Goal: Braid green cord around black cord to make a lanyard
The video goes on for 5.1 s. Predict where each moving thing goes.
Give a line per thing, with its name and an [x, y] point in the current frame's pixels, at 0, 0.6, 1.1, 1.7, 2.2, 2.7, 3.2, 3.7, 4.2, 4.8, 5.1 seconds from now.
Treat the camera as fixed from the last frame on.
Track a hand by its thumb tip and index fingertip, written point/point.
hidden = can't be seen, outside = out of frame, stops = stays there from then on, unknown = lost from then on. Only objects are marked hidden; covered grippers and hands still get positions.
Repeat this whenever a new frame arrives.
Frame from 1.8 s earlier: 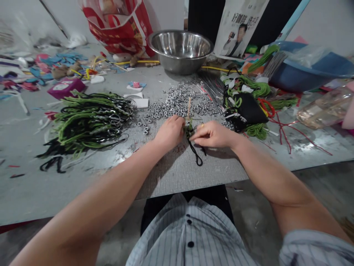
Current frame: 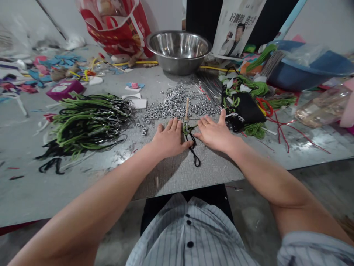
left hand: [191, 140]/[181, 122] [192, 141]/[179, 122] [189, 142]/[174, 123] [180, 131]/[181, 132] [175, 133]/[177, 135] [178, 135]/[180, 135] [181, 136]/[178, 136] [179, 137]/[179, 138] [175, 136]/[173, 138] [177, 138]/[173, 139] [179, 136]/[176, 136]
right hand: [194, 131]/[195, 122] [190, 136]/[197, 120] [196, 138]/[205, 125] [195, 128]/[191, 129] [202, 128]/[197, 130] [192, 135]/[192, 135] [194, 136]/[195, 139] [194, 135]/[196, 137] [197, 136]/[200, 139] [192, 138]/[196, 134] [192, 136]/[193, 137]

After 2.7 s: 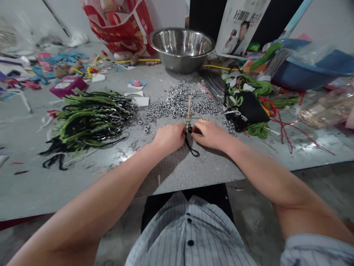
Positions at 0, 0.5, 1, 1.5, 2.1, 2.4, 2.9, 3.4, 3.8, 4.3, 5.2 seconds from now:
left hand: [180, 134]/[182, 133] [183, 135]/[180, 135] [181, 135]/[180, 137] [177, 134]/[175, 137] [179, 137]/[175, 137] [181, 135]/[178, 134] [178, 140]/[177, 143] [184, 137]/[179, 137] [181, 131]/[182, 126] [181, 131]/[179, 135] [178, 132]/[180, 131]
right hand: [194, 134]/[194, 134] [196, 135]/[197, 138] [196, 134]/[198, 136] [199, 135]/[202, 138] [194, 136]/[198, 132] [194, 135]/[195, 136] [201, 146]/[203, 148] [194, 142]/[204, 142] [190, 134]/[191, 129] [194, 132]/[194, 134] [198, 119]/[195, 119]

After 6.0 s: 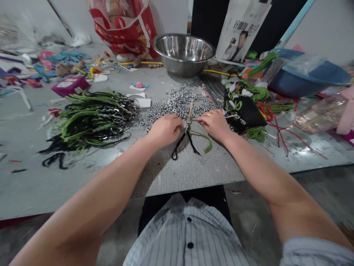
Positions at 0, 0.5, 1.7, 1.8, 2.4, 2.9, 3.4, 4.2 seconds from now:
left hand: [176, 127]/[181, 129] [178, 129]/[182, 133] [179, 132]/[185, 133] [178, 132]/[185, 133] [178, 132]/[184, 137] [177, 130]/[182, 135] [178, 130]/[181, 131] [173, 134]/[170, 139]
right hand: [201, 121]/[196, 123] [188, 133]/[186, 132] [191, 133]/[190, 134] [192, 133]/[190, 134] [189, 139]/[189, 139] [208, 149]/[205, 146] [203, 135]/[204, 136] [199, 128]/[196, 129]

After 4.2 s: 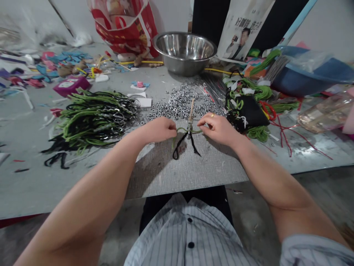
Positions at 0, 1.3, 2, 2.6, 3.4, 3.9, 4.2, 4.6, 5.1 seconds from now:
left hand: [174, 133]/[171, 138] [187, 127]/[189, 129] [189, 127]/[190, 130] [183, 129]/[185, 132] [180, 134]/[183, 137] [183, 135]/[184, 138] [184, 138]/[185, 134] stops
right hand: [200, 127]/[197, 129] [192, 125]/[194, 131] [191, 124]/[195, 130] [191, 133]/[192, 134] [189, 138]/[189, 137] [190, 136]/[189, 138] [191, 136]/[191, 138] [193, 137]/[193, 139] [196, 136]/[196, 138]

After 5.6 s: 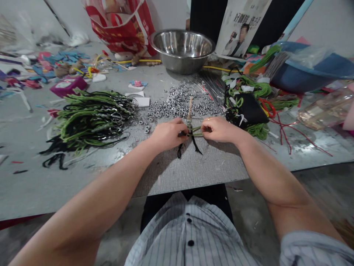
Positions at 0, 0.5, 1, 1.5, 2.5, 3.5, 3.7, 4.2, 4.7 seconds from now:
left hand: [185, 137]/[185, 134] [186, 138]/[186, 135] [187, 138]/[186, 135] [187, 138]/[186, 135] [188, 136]/[186, 135] [190, 127]/[186, 134] [188, 128]/[187, 132] [187, 131]/[188, 132] [185, 136]/[186, 137]
right hand: [205, 134]/[205, 135] [207, 134]/[207, 136] [207, 132]/[207, 134] [217, 136]/[212, 136] [198, 139]/[197, 140] [193, 130]/[192, 130] [193, 129]/[191, 129] [194, 131]/[192, 133] [197, 135]/[195, 138]

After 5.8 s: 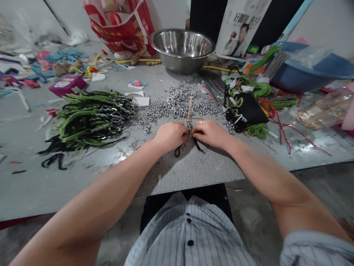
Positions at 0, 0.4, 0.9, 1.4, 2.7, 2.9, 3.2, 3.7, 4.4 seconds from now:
left hand: [185, 135]/[186, 137] [184, 136]/[186, 137] [182, 134]/[184, 136] [178, 135]/[181, 137] [177, 134]/[177, 136] [176, 134]/[176, 137] [177, 134]/[179, 136] [169, 133]/[170, 136] [183, 135]/[183, 132]
right hand: [193, 135]/[191, 137] [192, 138]/[191, 136] [193, 136]/[191, 135] [200, 131]/[199, 132] [207, 136]/[206, 138] [208, 136]/[208, 137] [192, 134]/[190, 131] [193, 136]/[191, 135] [203, 137]/[203, 136]

